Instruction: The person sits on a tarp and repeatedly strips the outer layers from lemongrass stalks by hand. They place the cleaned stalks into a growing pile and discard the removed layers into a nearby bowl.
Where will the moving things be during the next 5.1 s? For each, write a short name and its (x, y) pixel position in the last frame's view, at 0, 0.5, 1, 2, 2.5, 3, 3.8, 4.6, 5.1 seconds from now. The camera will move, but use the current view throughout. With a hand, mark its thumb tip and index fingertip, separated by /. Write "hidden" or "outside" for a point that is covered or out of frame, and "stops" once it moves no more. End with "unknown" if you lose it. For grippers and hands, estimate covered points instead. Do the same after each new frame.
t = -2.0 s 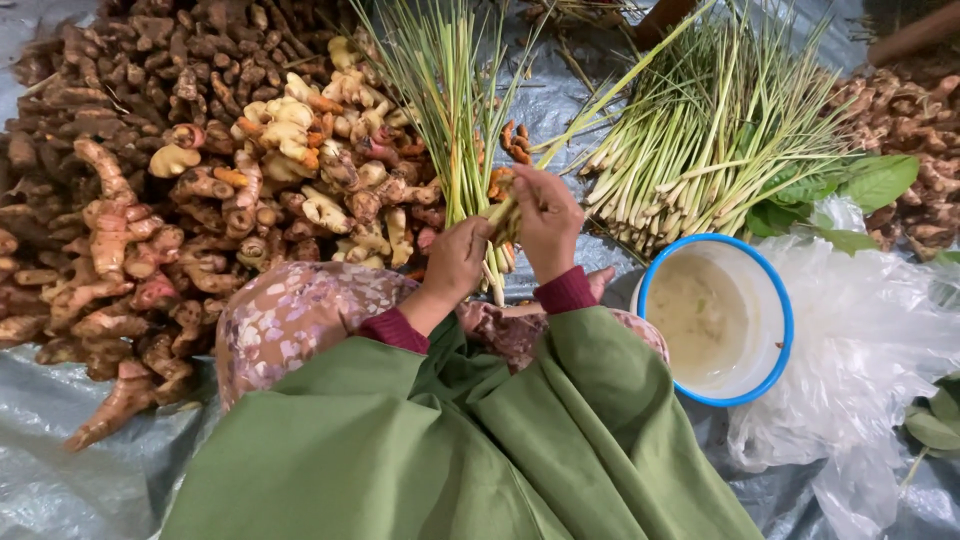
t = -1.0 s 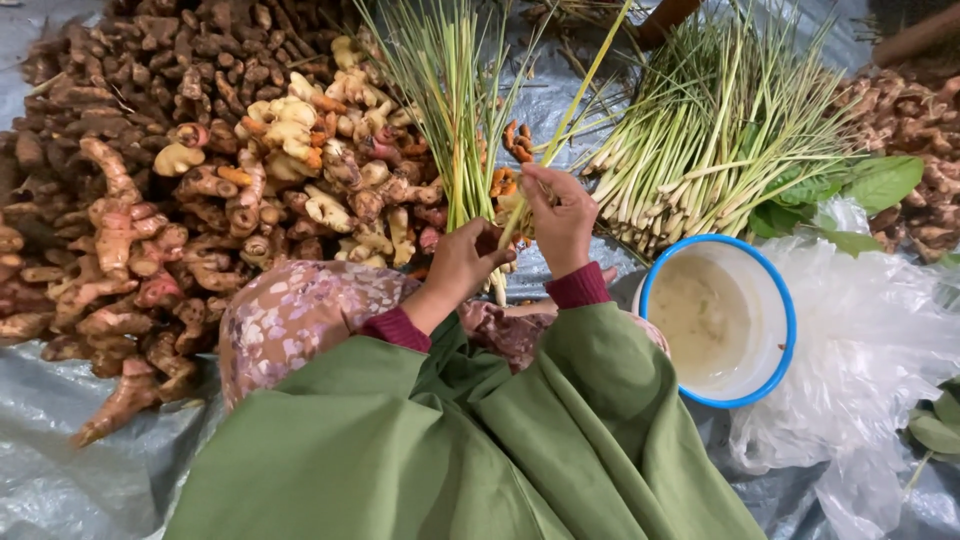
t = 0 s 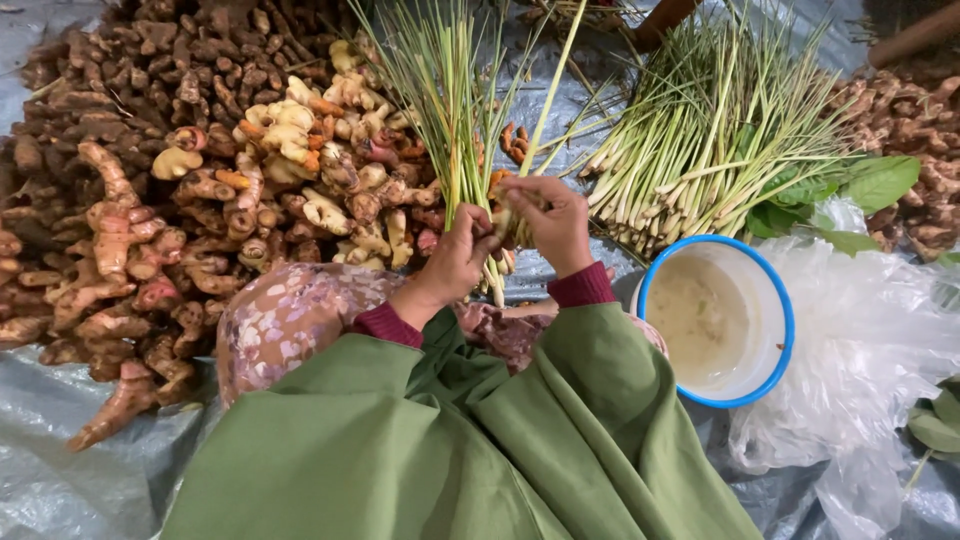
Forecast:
lemongrass stalk: (542, 117) (506, 115) (425, 135) hidden hidden hidden hidden hidden hidden
lemongrass stalk: hidden hidden hidden hidden (479, 113) (445, 112) (533, 117) (576, 113) (550, 107)
bunch of lemongrass peelings: (518, 228) (500, 239) (516, 289) (558, 222) (488, 267) (502, 219) (500, 237) (514, 218) (487, 224)
left hand: (494, 241)/(487, 229) (468, 214)/(470, 189) (448, 179)/(455, 194) (467, 204)/(453, 193) (468, 210)/(479, 204) (446, 193)/(461, 191) (474, 220)/(488, 220) (474, 209)/(473, 211) (465, 202)/(463, 184)
right hand: (502, 194)/(503, 178) (478, 218)/(475, 206) (481, 272)/(477, 269) (564, 189)/(563, 184) (474, 240)/(470, 233) (500, 197)/(499, 185) (486, 207)/(475, 193) (497, 185)/(499, 166) (489, 187)/(478, 174)

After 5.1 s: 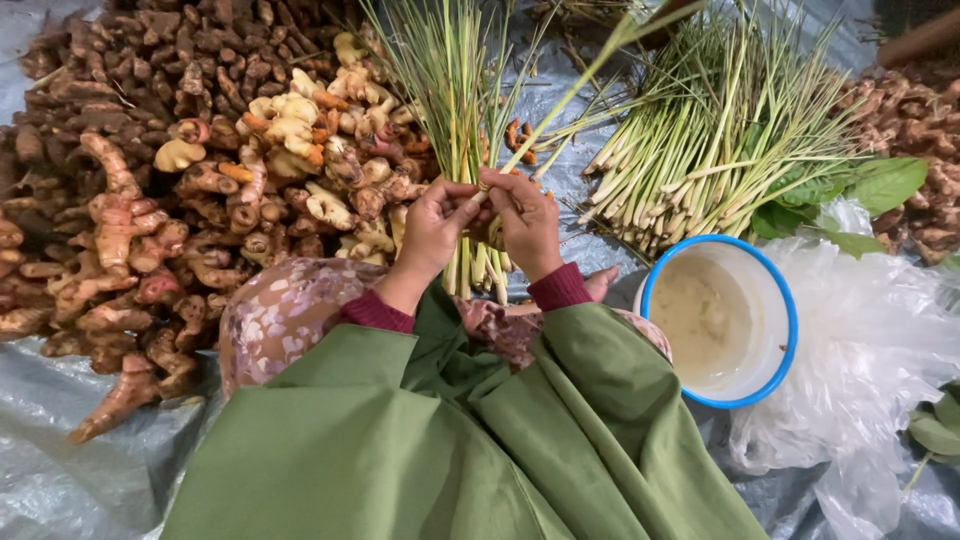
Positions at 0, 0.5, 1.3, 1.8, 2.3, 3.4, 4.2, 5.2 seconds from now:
lemongrass stalk: (559, 108) (564, 122) (583, 107) (594, 131) (568, 116) (570, 123) (550, 124) (602, 140)
bunch of lemongrass peelings: (494, 225) (514, 195) (517, 222) (538, 203) (517, 217) (528, 200) (508, 235) (562, 204)
left hand: (471, 202)/(470, 184) (501, 243)/(496, 235) (483, 213)/(485, 214) (508, 258)/(508, 240) (487, 227)/(503, 229) (493, 225)/(501, 231) (482, 212)/(494, 231) (498, 244)/(499, 232)
right hand: (496, 187)/(486, 175) (549, 159)/(543, 148) (506, 183)/(507, 174) (572, 160)/(588, 132) (518, 181)/(516, 176) (528, 171)/(567, 134) (488, 203)/(488, 185) (571, 154)/(575, 144)

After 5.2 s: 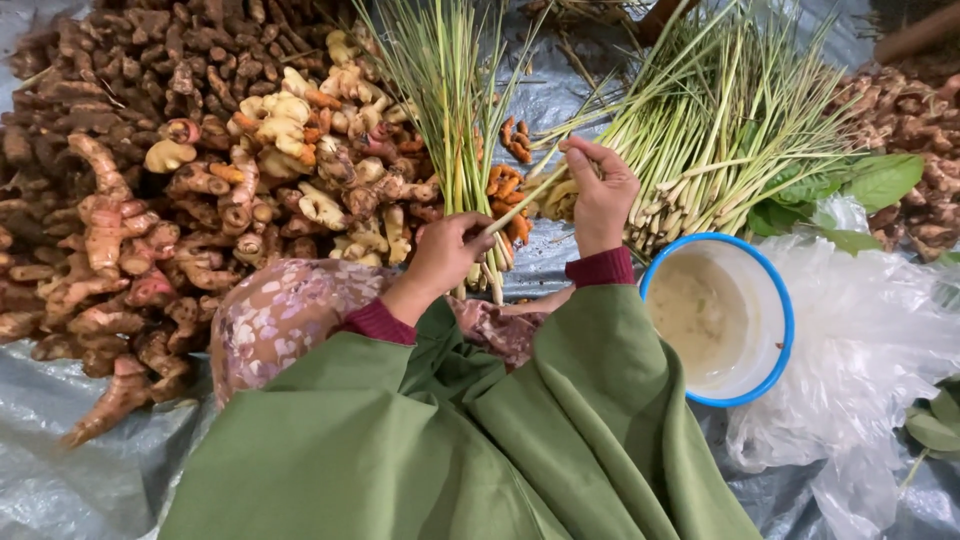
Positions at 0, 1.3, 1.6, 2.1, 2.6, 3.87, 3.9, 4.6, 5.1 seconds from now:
lemongrass stalk: (600, 135) (518, 116) (534, 116) (517, 119) (568, 125) hidden hidden hidden hidden
bunch of lemongrass peelings: (559, 199) (491, 212) (511, 210) (508, 205) (519, 191) (586, 208) (581, 213) (554, 183) (461, 255)
left hand: (496, 240)/(497, 228) (478, 205)/(470, 212) (495, 223)/(489, 229) (499, 226)/(488, 226) (508, 253)/(508, 253) (493, 278)/(484, 272) (491, 277)/(483, 272) (491, 247)/(476, 275) (461, 194)/(476, 202)
right hand: (569, 149)/(572, 139) (489, 192)/(545, 122) (510, 172)/(590, 109) (503, 169)/(570, 112) (555, 153)/(631, 119) (597, 172)/(604, 157) (587, 181)/(592, 164) (578, 148)/(585, 142) (457, 232)/(461, 216)

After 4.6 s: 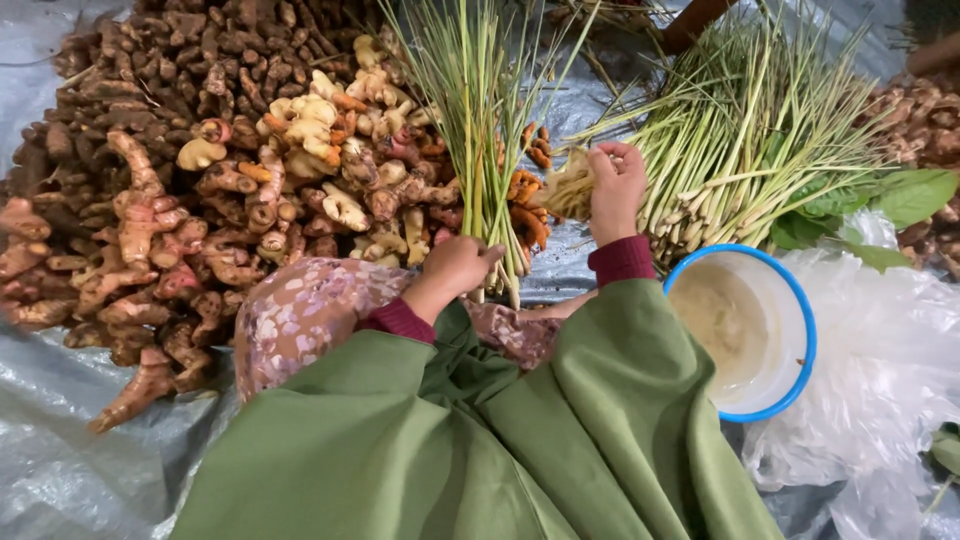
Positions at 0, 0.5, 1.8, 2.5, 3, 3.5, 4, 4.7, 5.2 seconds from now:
lemongrass stalk: (522, 127) (520, 124) (579, 131) (569, 121) (601, 133) (580, 133) (589, 133) (557, 159) (570, 168)
bunch of lemongrass peelings: (569, 186) (473, 256) (546, 207) (526, 227) (562, 196) (530, 220) (526, 219) (533, 218) (540, 206)
left hand: (504, 249)/(487, 276) (475, 195)/(489, 203) (517, 240)/(520, 222) (507, 234)/(521, 226) (514, 239)/(529, 239) (497, 235)/(517, 236) (499, 232)/(512, 230) (499, 239)/(522, 204) (505, 252)/(529, 219)
right hand: (594, 152)/(600, 146) (470, 233)/(474, 217) (558, 168)/(554, 152) (540, 178)/(534, 157) (576, 162)/(568, 149) (540, 174)/(533, 155) (527, 190)/(516, 183) (535, 183)/(524, 175) (565, 172)/(552, 165)

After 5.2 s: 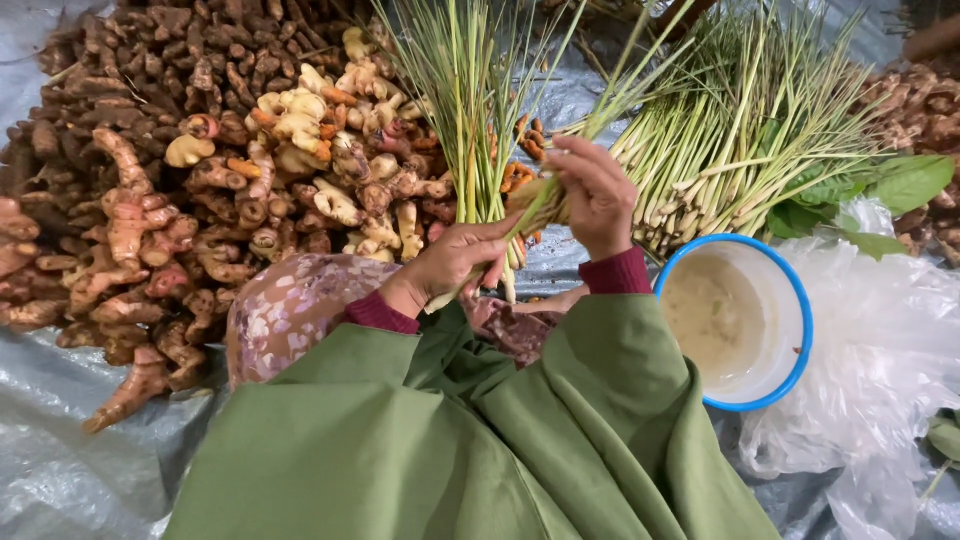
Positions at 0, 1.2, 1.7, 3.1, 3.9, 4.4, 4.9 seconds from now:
lemongrass stalk: (567, 162) (533, 204) (524, 202) (605, 162) (575, 138) (567, 146) (590, 162)
bunch of lemongrass peelings: (537, 201) (552, 207) (535, 217) (594, 189) (545, 204) (534, 203) (572, 196)
left hand: (502, 248)/(526, 214) (510, 241)/(526, 207) (505, 238)/(522, 206) (501, 239)/(511, 229) (495, 221)/(506, 214) (485, 220)/(500, 210) (497, 242)/(496, 230)
right hand: (561, 167)/(548, 160) (560, 158)/(552, 144) (536, 175)/(524, 164) (614, 154)/(597, 157) (550, 171)/(535, 154) (546, 165)/(535, 158) (586, 149)/(579, 150)

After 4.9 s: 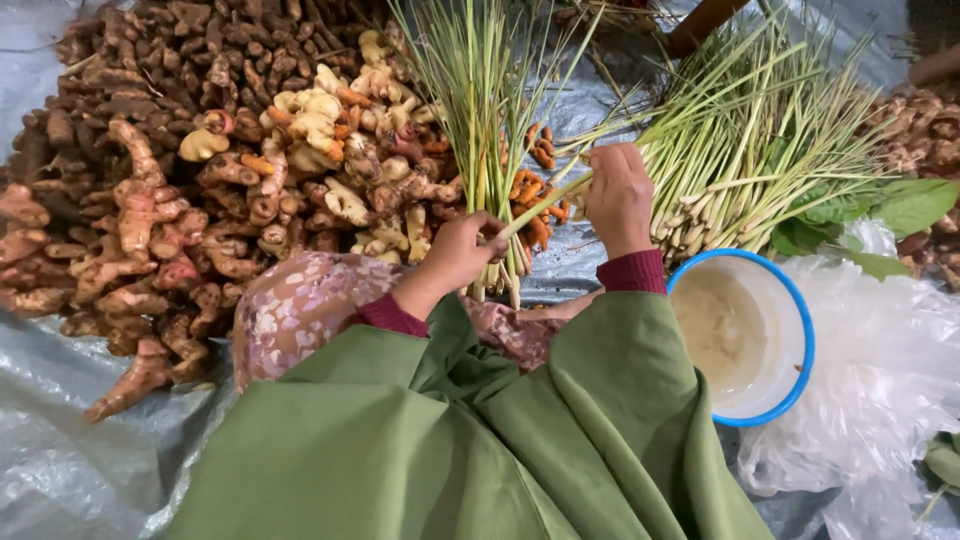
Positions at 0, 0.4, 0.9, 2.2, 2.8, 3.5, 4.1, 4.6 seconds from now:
lemongrass stalk: (600, 168) (548, 121) (545, 123) (524, 128) (399, 110) (418, 117) hidden hidden
bunch of lemongrass peelings: (581, 201) (498, 246) (501, 252) (502, 240) (508, 262) (508, 259) (602, 259) (605, 224)
left hand: (504, 244)/(504, 232) (483, 212)/(494, 221) (488, 212)/(501, 227) (470, 179)/(481, 179) (423, 156)/(439, 153) (452, 174)/(468, 169) (494, 215)/(477, 190) (499, 229)/(475, 213)
right hand: (597, 155)/(589, 156) (494, 206)/(482, 193) (498, 212)/(483, 200) (501, 204)/(506, 166) (487, 233)/(474, 210) (503, 206)/(498, 232) (621, 231)/(622, 233) (615, 224)/(623, 219)

